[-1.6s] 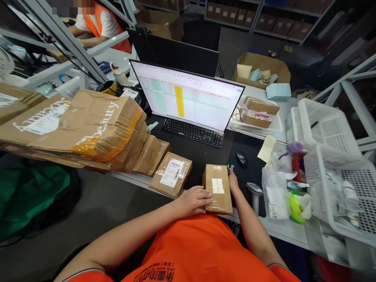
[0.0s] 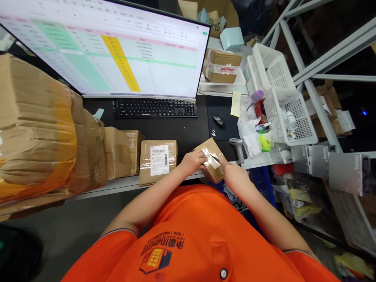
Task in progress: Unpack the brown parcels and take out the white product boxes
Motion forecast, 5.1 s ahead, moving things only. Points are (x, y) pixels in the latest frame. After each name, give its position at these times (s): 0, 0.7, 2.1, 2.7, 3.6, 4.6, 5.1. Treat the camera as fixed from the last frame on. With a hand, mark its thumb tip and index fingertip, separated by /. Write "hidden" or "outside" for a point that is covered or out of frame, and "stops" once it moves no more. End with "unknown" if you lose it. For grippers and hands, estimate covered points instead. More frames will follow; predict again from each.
small brown cardboard parcel: (211, 160) (217, 161) (211, 162) (212, 164) (215, 167) (206, 165) (211, 165)
black utility knife: (216, 159) (241, 165) (225, 155) (226, 184) (239, 161) hidden hidden
left hand: (207, 168)/(207, 161) (207, 164)/(213, 156) (207, 175)/(211, 165) (218, 161)/(223, 156) (218, 161)/(215, 157) (198, 160)/(195, 157) (197, 158)/(196, 159)
right hand: (225, 169)/(220, 160) (239, 173)/(243, 164) (221, 161)/(224, 158) (235, 193)/(233, 184) (235, 165)/(239, 155) unknown

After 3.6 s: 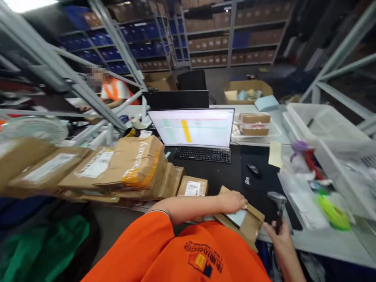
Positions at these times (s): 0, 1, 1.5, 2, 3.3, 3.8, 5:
small brown cardboard parcel: (242, 217) (233, 213) (237, 213) (237, 208) (235, 206) (234, 199) (233, 204)
white product box: (237, 217) (236, 215) (239, 216) (234, 206) (234, 207) (232, 202) (228, 209)
black utility knife: (278, 222) hidden hidden (286, 201) (230, 210) (252, 192) (240, 181)
left hand: (246, 210)/(243, 205) (225, 204)/(223, 200) (223, 200)/(222, 201) (222, 200)/(220, 199) (226, 196)/(218, 193) (225, 191)/(227, 180) (221, 217)/(213, 199)

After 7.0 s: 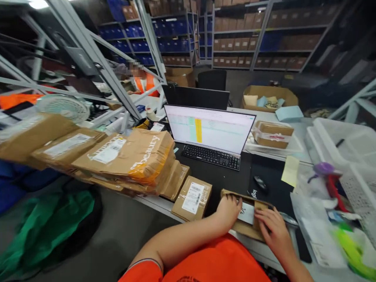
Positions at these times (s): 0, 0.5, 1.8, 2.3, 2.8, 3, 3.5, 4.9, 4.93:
small brown cardboard parcel: (248, 215) (244, 211) (241, 210) stops
white product box: (246, 212) (243, 211) (211, 173) (224, 190) (219, 194) (218, 194) (209, 197) (187, 206) (187, 206)
grey barcode scanner: (289, 222) (289, 222) (289, 222) (288, 219) (275, 220) (293, 213) (293, 218) stops
left hand: (238, 206)/(240, 197) (229, 216)/(235, 200) (204, 196)/(196, 181) (202, 196)/(206, 199) (200, 195)/(205, 201) (200, 195)/(204, 198) (192, 208)/(191, 196) (187, 218)/(175, 210) (187, 218)/(175, 210)
right hand: (260, 220)/(255, 216) (261, 223)/(255, 213) (296, 232)/(302, 228) (283, 221)/(284, 224) (274, 240)/(269, 228) (286, 226)/(288, 232) (286, 224)/(291, 222) (261, 184)/(264, 178) (261, 184)/(264, 179)

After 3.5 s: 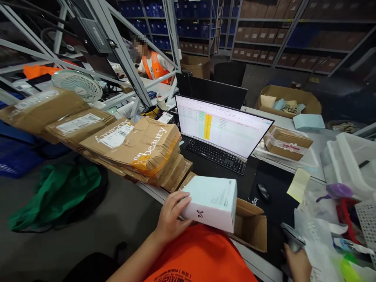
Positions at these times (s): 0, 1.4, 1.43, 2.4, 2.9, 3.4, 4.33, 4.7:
white product box: (210, 202) (184, 204) stops
left hand: (190, 210)/(191, 198) (183, 217)/(172, 206) stops
right hand: (284, 241)/(289, 239) (263, 194)/(267, 189) (263, 194)/(267, 189) (264, 194)/(267, 189) (262, 191)/(268, 187) stops

